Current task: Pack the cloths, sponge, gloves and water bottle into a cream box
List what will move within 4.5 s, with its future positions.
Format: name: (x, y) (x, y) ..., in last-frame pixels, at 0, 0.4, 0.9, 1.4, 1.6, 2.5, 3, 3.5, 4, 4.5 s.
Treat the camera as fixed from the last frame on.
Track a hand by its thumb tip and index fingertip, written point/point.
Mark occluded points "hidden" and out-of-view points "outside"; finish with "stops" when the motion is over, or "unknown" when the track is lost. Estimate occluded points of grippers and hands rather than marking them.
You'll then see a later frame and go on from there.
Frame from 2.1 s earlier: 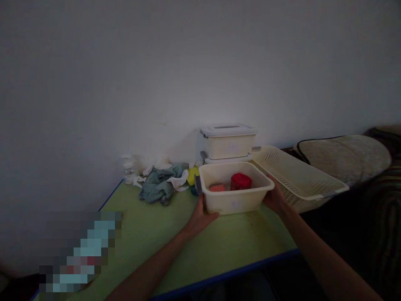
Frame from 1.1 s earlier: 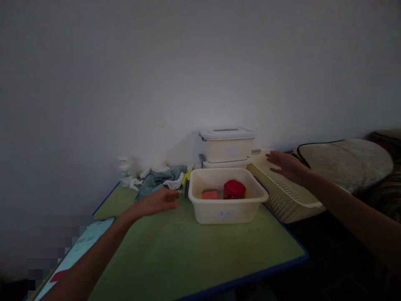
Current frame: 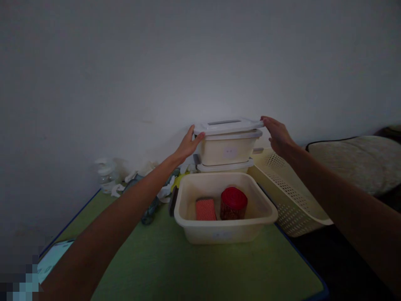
cream plastic box: (224, 214) (224, 214) (224, 214) (224, 214) (224, 214) (224, 214) (224, 214) (224, 214) (218, 232) (219, 230)
white lid with gray handle: (227, 125) (228, 125) (218, 185) (221, 193) stops
left hand: (204, 131)/(198, 124) (186, 139)/(175, 117) (176, 208)/(170, 179) (180, 215)/(177, 190) (180, 223)/(177, 192) (178, 211)/(181, 198) (180, 210)/(179, 194) (180, 210)/(167, 180) (182, 208)/(180, 190) (180, 207)/(174, 185)
right hand: (261, 118)/(258, 119) (285, 144)/(284, 125) (268, 217)/(273, 195) (271, 222)/(273, 203) (273, 222)/(272, 203) (265, 205)/(272, 211) (265, 206)/(272, 204) (264, 207)/(276, 203) (263, 204)/(271, 197) (263, 205)/(266, 193)

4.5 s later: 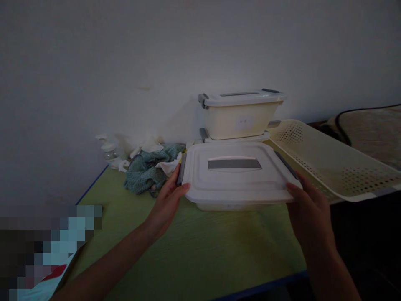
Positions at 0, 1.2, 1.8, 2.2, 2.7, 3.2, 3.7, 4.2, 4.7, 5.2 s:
cream plastic box: (236, 206) (237, 183) (236, 183) (237, 183) (237, 186) (238, 187) (240, 189) stops
white lid with gray handle: (235, 168) (237, 170) (236, 169) (236, 170) (237, 173) (238, 173) (240, 176) stops
left hand: (189, 181)/(181, 160) (190, 185)/(181, 159) (189, 185)/(181, 160) (190, 189)/(178, 161) (190, 192)/(178, 164) (191, 193)/(178, 165) (192, 197)/(180, 168) (193, 203)/(179, 171) (193, 204)/(179, 172) unknown
right hand: (285, 180)/(287, 168) (283, 190)/(295, 173) (283, 189)/(294, 172) (284, 191)/(295, 175) (284, 194)/(296, 176) (286, 195)/(297, 176) (291, 195)/(299, 178) (266, 170)/(295, 154) (259, 172)/(293, 151) (261, 172)/(292, 151)

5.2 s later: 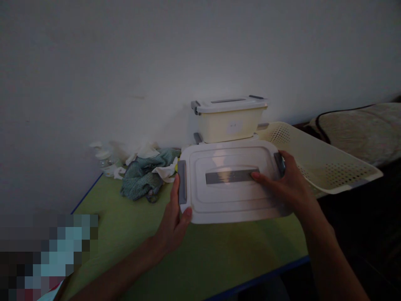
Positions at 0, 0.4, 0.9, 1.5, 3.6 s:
cream plastic box: (233, 191) (234, 191) (231, 186) (242, 207) (243, 195)
white lid with gray handle: (233, 179) (233, 179) (231, 173) (245, 173) (242, 164)
right hand: (251, 171)/(278, 151) (252, 170)/(276, 151) (269, 179)/(275, 159) (288, 180)/(279, 167) (256, 138)/(254, 128)

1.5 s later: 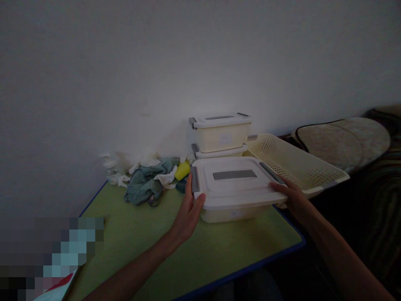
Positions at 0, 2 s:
cream plastic box: (234, 209) (235, 199)
right hand: (268, 181)/(262, 171) (244, 148)/(243, 139)

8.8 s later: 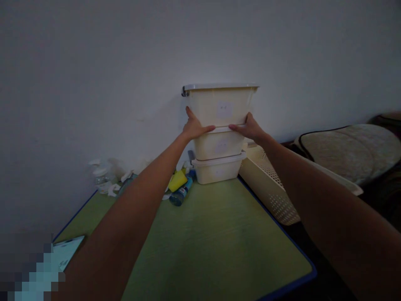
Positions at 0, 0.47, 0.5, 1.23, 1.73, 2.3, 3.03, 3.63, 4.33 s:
cream lidded box with gray latches: (221, 105) (222, 104) (222, 104) (229, 90) (241, 89) (249, 118) (244, 164) (233, 190) (230, 197)
left hand: (214, 128)/(190, 103) (214, 127)/(196, 105) (214, 127)/(196, 105) (217, 120)/(198, 93) (219, 124)/(197, 91) (220, 158)/(191, 125) (218, 200)/(194, 174) (213, 224)/(196, 201) (214, 226)/(195, 204)

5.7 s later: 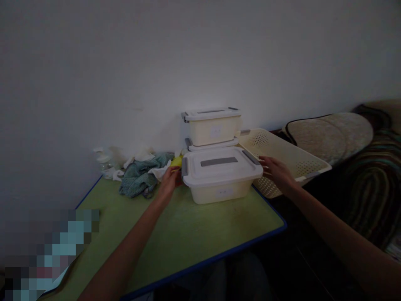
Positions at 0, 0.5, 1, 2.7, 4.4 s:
left hand: (181, 168)/(181, 168) (192, 161)/(188, 154) (191, 163)/(188, 155) (188, 162)/(186, 155) (183, 161)/(185, 157)
right hand: (262, 157)/(256, 159) (239, 151)/(239, 150) (241, 153)/(237, 155) (235, 151)/(235, 153) (239, 148)/(240, 150)

